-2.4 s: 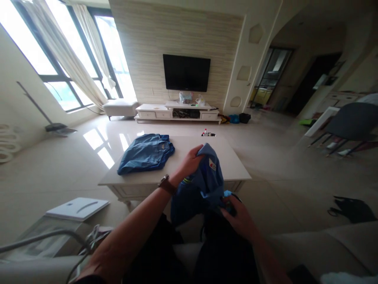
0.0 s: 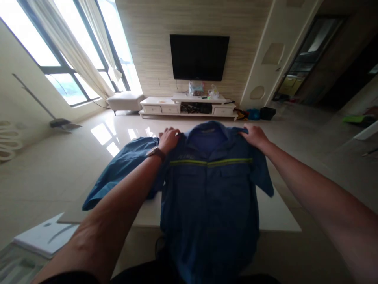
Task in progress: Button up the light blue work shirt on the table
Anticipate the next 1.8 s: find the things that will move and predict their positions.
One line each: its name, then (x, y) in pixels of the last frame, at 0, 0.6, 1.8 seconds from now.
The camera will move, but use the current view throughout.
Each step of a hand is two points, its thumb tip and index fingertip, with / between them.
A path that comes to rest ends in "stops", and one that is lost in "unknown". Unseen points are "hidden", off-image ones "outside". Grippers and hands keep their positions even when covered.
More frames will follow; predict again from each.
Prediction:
left hand: (184, 139)/(182, 138) (195, 193)/(194, 184) (216, 220)/(213, 212)
right hand: (235, 132)/(242, 133) (248, 207)/(242, 197) (256, 213)/(251, 203)

